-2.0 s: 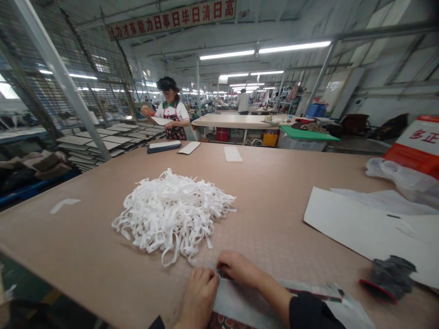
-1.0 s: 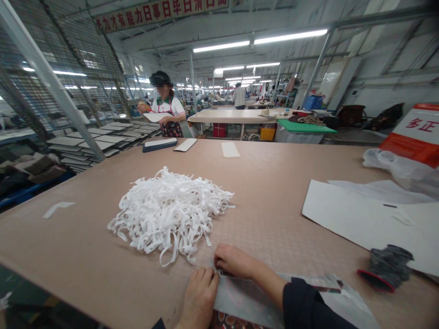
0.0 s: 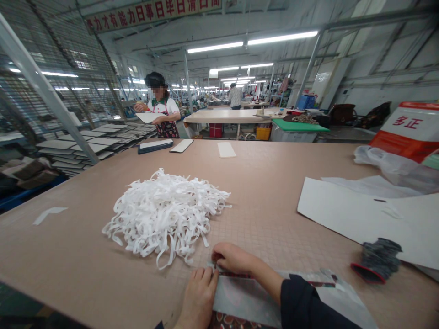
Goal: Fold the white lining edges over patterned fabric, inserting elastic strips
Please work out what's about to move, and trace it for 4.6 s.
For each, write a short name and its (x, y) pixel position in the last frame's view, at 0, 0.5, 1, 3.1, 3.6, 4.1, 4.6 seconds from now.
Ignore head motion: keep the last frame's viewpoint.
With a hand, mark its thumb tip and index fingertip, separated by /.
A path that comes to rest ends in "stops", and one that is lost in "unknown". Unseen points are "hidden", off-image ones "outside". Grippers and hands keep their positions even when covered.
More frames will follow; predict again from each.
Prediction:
patterned fabric panel with white lining: (273, 304) (273, 304) (273, 304) outside outside stops
patterned fabric panel with white lining: hidden hidden hidden (279, 301) (279, 303) (269, 287) (275, 288)
left hand: (209, 282)/(219, 271) (209, 283)/(219, 270) (209, 282)/(217, 270) (238, 322)/outside (259, 298)/(263, 276) (214, 285)/(218, 280) (201, 224)/(209, 209)
right hand: (220, 263)/(214, 263) (216, 264)/(213, 264) (220, 259)/(214, 260) (280, 286)/(273, 283) (278, 293)/(271, 291) (327, 277)/(314, 276) (213, 209)/(210, 204)

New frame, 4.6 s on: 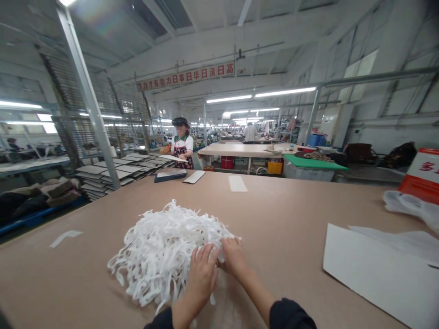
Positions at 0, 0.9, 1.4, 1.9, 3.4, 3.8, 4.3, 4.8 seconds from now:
white elastic strip: (223, 249) (342, 302) (305, 311) outside outside outside outside outside
left hand: (211, 270)/(221, 251) (232, 261)/(233, 241) (276, 324)/outside unknown
right hand: (224, 252)/(221, 246) (338, 276)/(339, 276) (329, 281)/(324, 284) (302, 281)/(296, 293) outside outside outside outside

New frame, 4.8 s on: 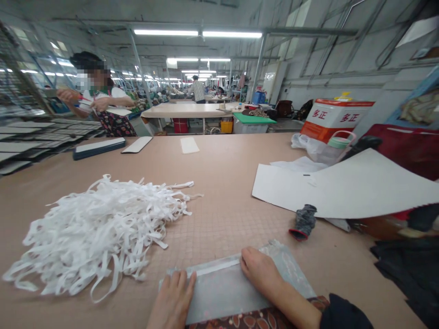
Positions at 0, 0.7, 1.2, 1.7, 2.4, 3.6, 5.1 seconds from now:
patterned fabric panel with white lining: (237, 286) (237, 286) (237, 286) (237, 286) (237, 286) (237, 286) (281, 274)
white elastic strip: (230, 263) (232, 259) (235, 257) (245, 252) (248, 252) (242, 256) hidden
left hand: (178, 292)/(195, 276) (225, 274)/(232, 268) (224, 271)/(232, 267) (244, 266)/(250, 261) (242, 266)/(250, 259) (210, 271)/(214, 272) (272, 247)/(276, 245)
right hand: (246, 257)/(244, 261) (259, 252)/(259, 257) (264, 249)/(263, 250) (278, 248)/(276, 247) (283, 245)/(279, 245) (288, 252)/(285, 252) (279, 236)/(277, 238)

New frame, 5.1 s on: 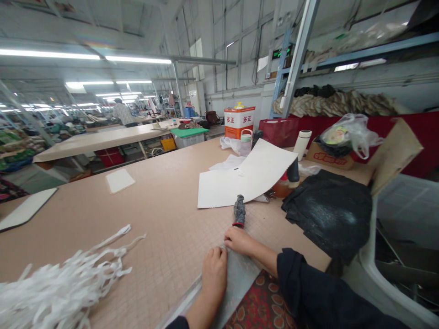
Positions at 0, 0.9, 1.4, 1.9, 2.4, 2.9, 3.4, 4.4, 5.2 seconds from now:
patterned fabric panel with white lining: (223, 291) (223, 292) (223, 293) (223, 296) (221, 303) (206, 319) outside outside outside
left hand: (222, 259)/(226, 253) (222, 259)/(227, 253) (223, 259)/(226, 249) (223, 259)/(226, 251) (216, 262)/(219, 261) (196, 298)/(202, 292) outside outside outside
right hand: (226, 243)/(226, 245) (227, 243)/(226, 246) (227, 244)/(226, 244) (226, 241)/(225, 240) (230, 253)/(221, 255) (228, 268)/(223, 267) (230, 267)/(223, 270) outside outside

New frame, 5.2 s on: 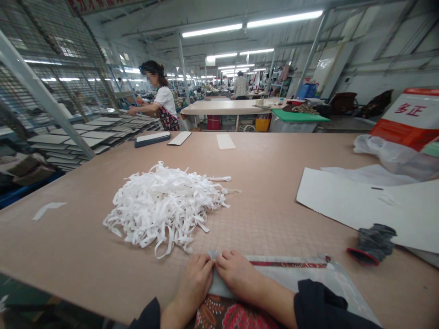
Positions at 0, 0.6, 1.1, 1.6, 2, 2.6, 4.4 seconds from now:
patterned fabric panel with white lining: (272, 281) (272, 283) (272, 282) (270, 283) (270, 283) (269, 283) (287, 325)
left hand: (208, 270)/(216, 264) (208, 265)/(214, 258) (212, 263)/(212, 265) (210, 262)/(208, 256) (212, 264)/(214, 265) (209, 267)/(217, 260) (242, 315)/(240, 325)
right hand: (220, 276)/(218, 271) (244, 264)/(240, 266) (234, 262)/(228, 258) (221, 255)/(215, 257) (217, 254)/(215, 258) (219, 250)/(214, 250) (282, 266)/(277, 267)

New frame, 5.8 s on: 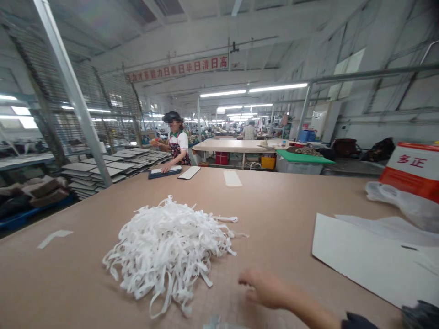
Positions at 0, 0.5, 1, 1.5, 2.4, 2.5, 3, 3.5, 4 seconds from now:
white elastic strip: hidden (215, 247) (269, 255) (284, 270) (326, 307) (312, 305) (296, 310) (271, 301) outside
right hand: (249, 294)/(238, 287) (217, 251)/(216, 254) (323, 287)/(325, 294) (347, 292)/(339, 282) (323, 277)/(313, 282) (309, 280)/(303, 288) (282, 302)/(276, 312) (326, 322)/(325, 327) outside

